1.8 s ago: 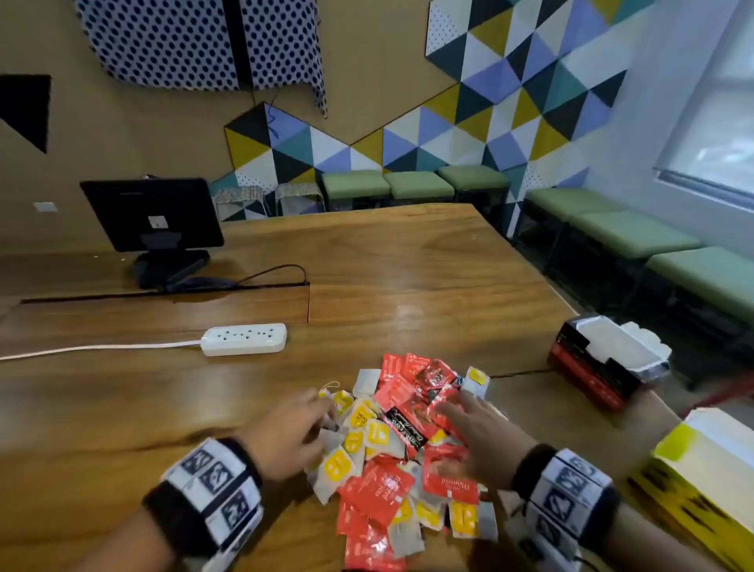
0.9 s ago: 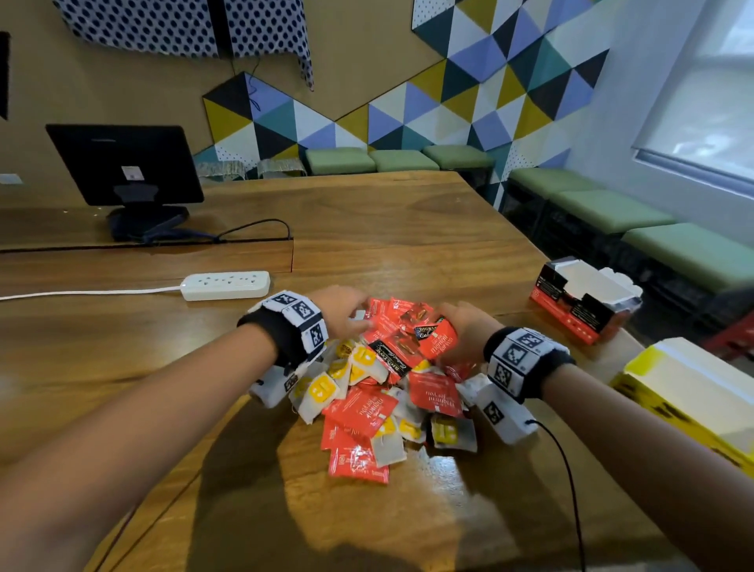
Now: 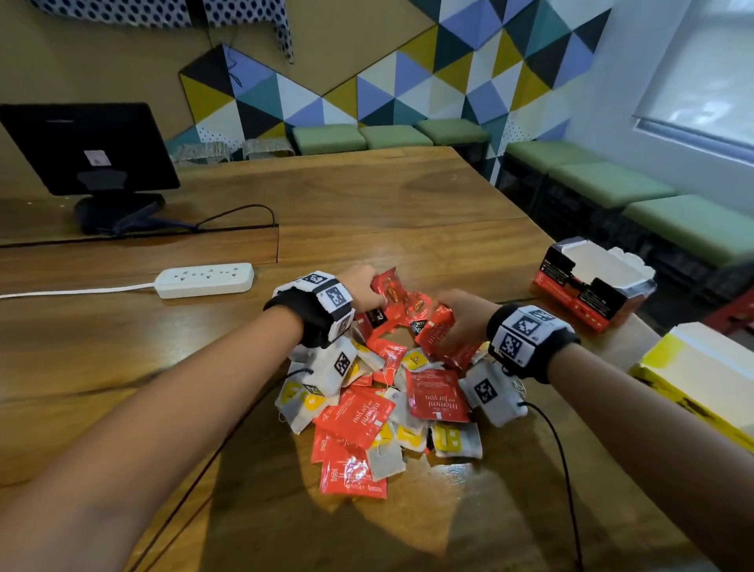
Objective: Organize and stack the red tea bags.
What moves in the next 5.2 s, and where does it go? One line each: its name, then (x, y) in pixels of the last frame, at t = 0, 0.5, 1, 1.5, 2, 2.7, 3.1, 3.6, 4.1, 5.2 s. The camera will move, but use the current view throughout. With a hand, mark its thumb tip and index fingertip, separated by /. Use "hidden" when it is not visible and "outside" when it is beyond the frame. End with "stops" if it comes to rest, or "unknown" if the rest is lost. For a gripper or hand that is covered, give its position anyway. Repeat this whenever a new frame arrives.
bunch of red tea packets: (412, 318) (411, 321) (409, 295) (339, 283) (289, 296) (218, 378) (218, 385) (173, 378) stops
bunch of yellow-tagged tea bags: (342, 377) (342, 377) (342, 377) (342, 377) (342, 377) (342, 377) (342, 377) (329, 363) (327, 351) (514, 323)
left hand: (386, 300)/(377, 298) (386, 316)/(378, 303) (373, 287)/(370, 268) (319, 277)/(315, 256) (295, 323)/(284, 297) (202, 403)/(214, 369) (212, 385)/(211, 325) (330, 406)/(310, 334) (305, 370)/(305, 352) (498, 291)/(493, 284)
right hand: (436, 352)/(429, 318) (443, 345)/(431, 308) (447, 295)/(442, 278) (347, 281)/(354, 269) (307, 334)/(326, 295) (491, 317)/(465, 306) (498, 338)/(494, 316) (347, 392)/(333, 317) (356, 346)/(350, 326) (540, 338)/(535, 325)

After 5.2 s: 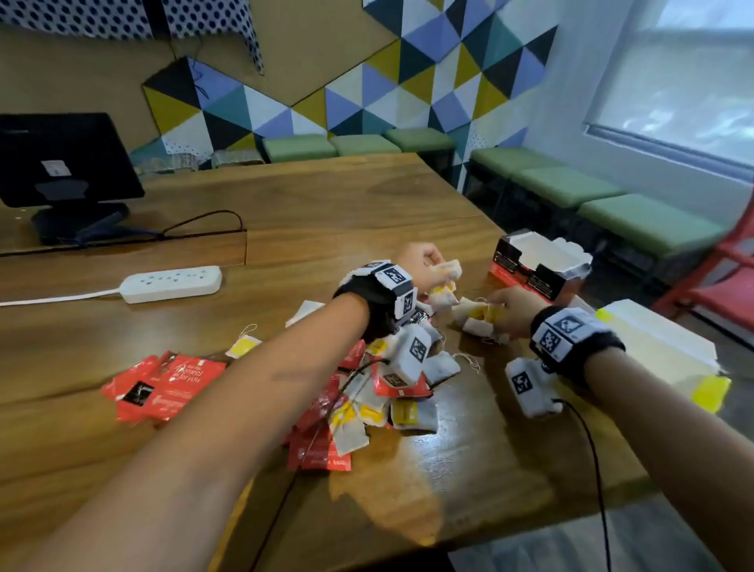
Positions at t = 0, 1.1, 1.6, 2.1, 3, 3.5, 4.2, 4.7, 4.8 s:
bunch of red and black tea packets: (380, 305) (380, 305) (383, 311) (384, 305) (304, 348) (198, 366) (186, 372) stops
bunch of yellow-tagged tea bags: (462, 304) (483, 353) hidden hidden (481, 351) stops
left hand: (450, 278)/(443, 271) (383, 318)/(374, 307) (365, 329)/(362, 304) (355, 327)/(348, 285) (250, 342)/(262, 330) (209, 365)/(204, 341) (211, 344)/(207, 308) (254, 345)/(259, 332) (261, 327)/(267, 318)
right hand: (490, 319)/(487, 309) (464, 350)/(466, 341) (406, 307)/(400, 296) (392, 310)/(385, 272) (333, 343)/(313, 317) (244, 353)/(246, 320) (406, 346)/(396, 323) (412, 342)/(404, 338) (409, 332)/(398, 326)

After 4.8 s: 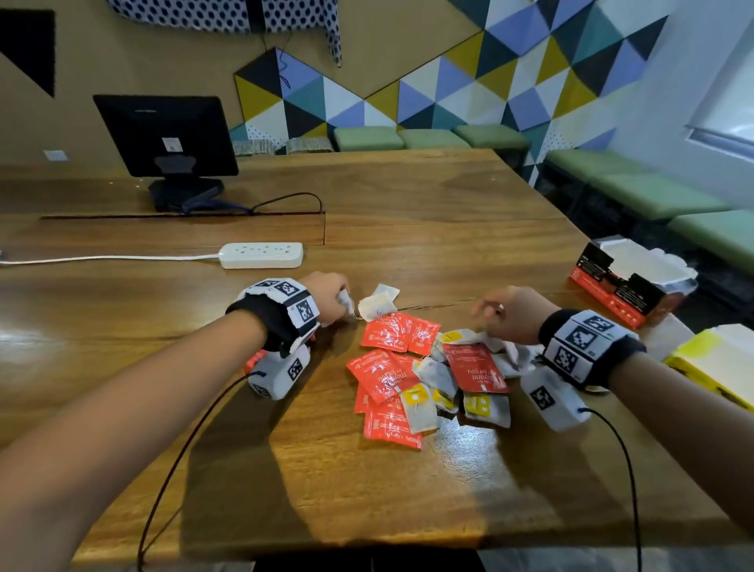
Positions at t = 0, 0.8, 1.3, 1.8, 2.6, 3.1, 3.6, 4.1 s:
single red tea packet: (474, 367) (474, 367) (474, 367) (474, 367) (474, 367) (474, 367) (481, 358) (510, 323)
left hand: (342, 303)/(346, 295) (383, 304)/(381, 299) (386, 264)/(388, 262) (495, 301)/(503, 290) (523, 353)/(523, 295) (398, 329)/(399, 309) (430, 424)/(455, 363) (454, 403)/(470, 364)
right hand: (485, 326)/(473, 319) (437, 360)/(438, 338) (481, 287)/(484, 271) (568, 329)/(565, 334) (521, 349)/(517, 340) (494, 349)/(488, 333) (471, 394)/(457, 341) (521, 315)/(514, 309)

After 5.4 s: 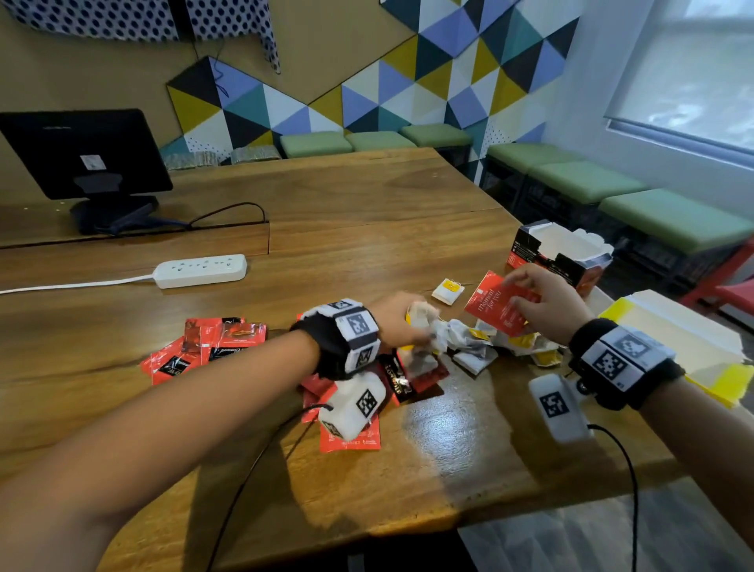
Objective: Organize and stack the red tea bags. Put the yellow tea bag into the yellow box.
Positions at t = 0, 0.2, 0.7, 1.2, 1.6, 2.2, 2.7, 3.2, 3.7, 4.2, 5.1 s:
yellow cardboard tea box: (681, 344) (681, 344) (681, 344) (681, 344) (681, 344) (681, 344) (681, 344) (681, 344) (681, 344) (681, 344) (649, 344)
bunch of red tea packets: (198, 350) (198, 350) (198, 350) (198, 350) (198, 350) (198, 350) (198, 350) (191, 364) (214, 368) (222, 397) (235, 374)
bunch of red and black tea packets: (226, 336) (226, 336) (226, 336) (226, 336) (226, 336) (226, 336) (226, 336) (226, 336) (250, 350) (235, 377) (253, 357)
single red tea packet: (501, 302) (507, 298) (533, 289) (488, 295) (478, 316) (472, 289) (370, 289) (229, 330) hidden hidden hidden
pile of plain red tea packets: (342, 419) (342, 419) (342, 419) (342, 419) (342, 419) (342, 419) (342, 419) (308, 393) (287, 378) (261, 412) (275, 395)
left hand: (430, 336)/(433, 329) (438, 307)/(442, 306) (488, 286)/(488, 287) (452, 303)/(447, 288) (432, 369)/(414, 341) (439, 311)/(427, 301) (335, 278)/(336, 262) (210, 324)/(214, 315) (241, 348)/(236, 325) (202, 363)/(188, 352) (452, 334)/(455, 315)
right hand: (512, 296)/(501, 282) (519, 293)/(510, 279) (549, 282)/(536, 272) (500, 300)/(488, 286) (488, 312)/(475, 303) (480, 292)/(470, 282) (389, 297)/(378, 275) (353, 425)/(311, 341) (330, 427)/(289, 337) (262, 410)/(261, 326) (622, 361)/(625, 325)

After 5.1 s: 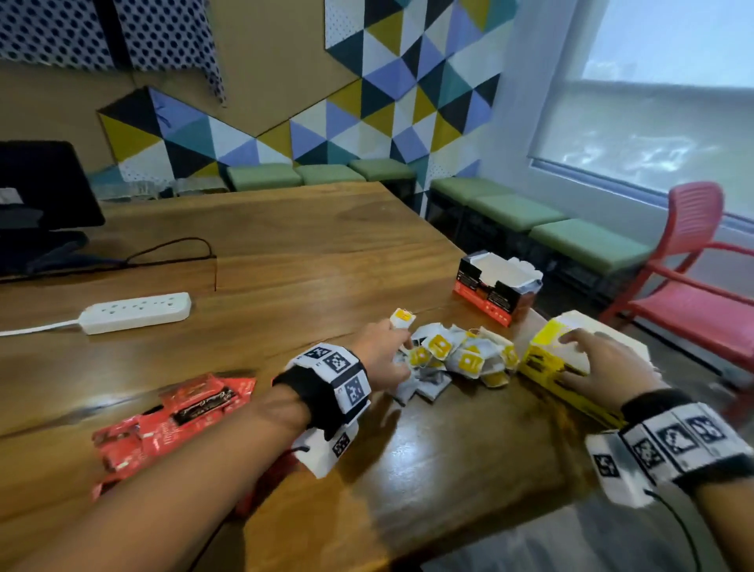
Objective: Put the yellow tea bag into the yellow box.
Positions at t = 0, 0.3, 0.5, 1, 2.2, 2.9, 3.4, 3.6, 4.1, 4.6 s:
yellow cardboard tea box: (577, 363) (594, 358) (599, 315) (348, 280) (337, 336) (337, 336) (292, 333) (270, 325) (281, 303) (281, 303)
bunch of yellow-tagged tea bags: (454, 356) (472, 356) (469, 355) (424, 371) (440, 371) (375, 409) stops
yellow-tagged tea bag: (402, 318) (402, 318) (402, 318) (402, 318) (402, 318) (402, 318) (402, 318) (402, 318) (400, 322) (408, 333)
left hand: (408, 364)/(410, 345) (434, 388)/(432, 333) (433, 389)/(429, 357) (420, 396)/(427, 361) (405, 428)/(407, 366) (326, 435)/(350, 389) (287, 368)/(291, 354) (305, 344)/(302, 337) (330, 357)/(335, 345) (337, 370)/(337, 368)
right hand: (559, 379)/(559, 345) (572, 375)/(564, 364) (574, 343)/(566, 335) (372, 309)/(368, 307) (449, 373)/(450, 325) (393, 388)/(377, 359) (398, 385)/(386, 367) (401, 377)/(387, 369) (400, 328)/(386, 308) (403, 340)/(413, 334)

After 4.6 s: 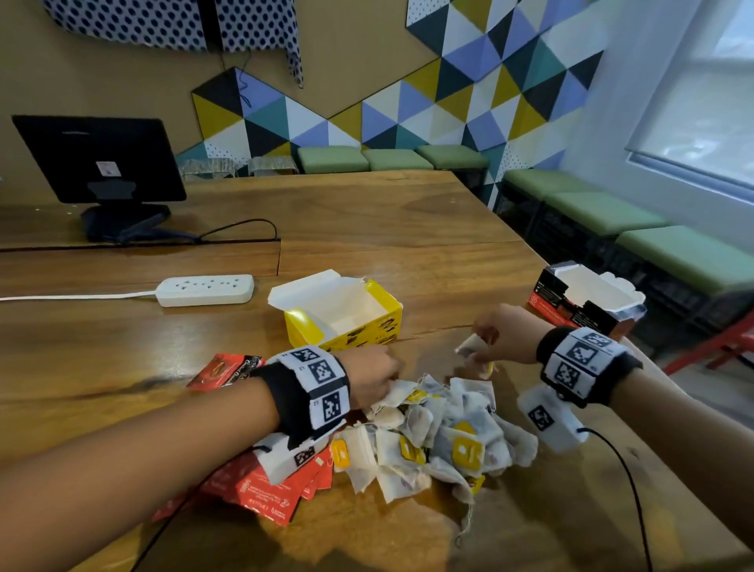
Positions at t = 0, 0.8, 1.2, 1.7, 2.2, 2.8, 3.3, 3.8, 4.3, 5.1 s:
yellow-tagged tea bag: (472, 348) (468, 378) (480, 374) (450, 377) (452, 387) (464, 359) (444, 374) (453, 377) (459, 369) (441, 344)
left hand: (391, 381)/(391, 377) (378, 404)/(398, 386) (381, 401)/(411, 383) (381, 418)/(385, 390) (411, 411)/(417, 386) (401, 379)/(400, 359) (419, 408)/(419, 391) (395, 419)/(420, 405) (442, 414)/(461, 415) (414, 411)/(435, 350)
right hand: (467, 356)/(479, 351) (466, 386)/(445, 370) (486, 376)/(479, 372) (455, 389)/(434, 374) (450, 406)/(449, 392) (465, 367)/(460, 362) (438, 395)/(443, 386) (450, 394)/(452, 377) (454, 388)/(458, 371) (441, 367)/(436, 340)

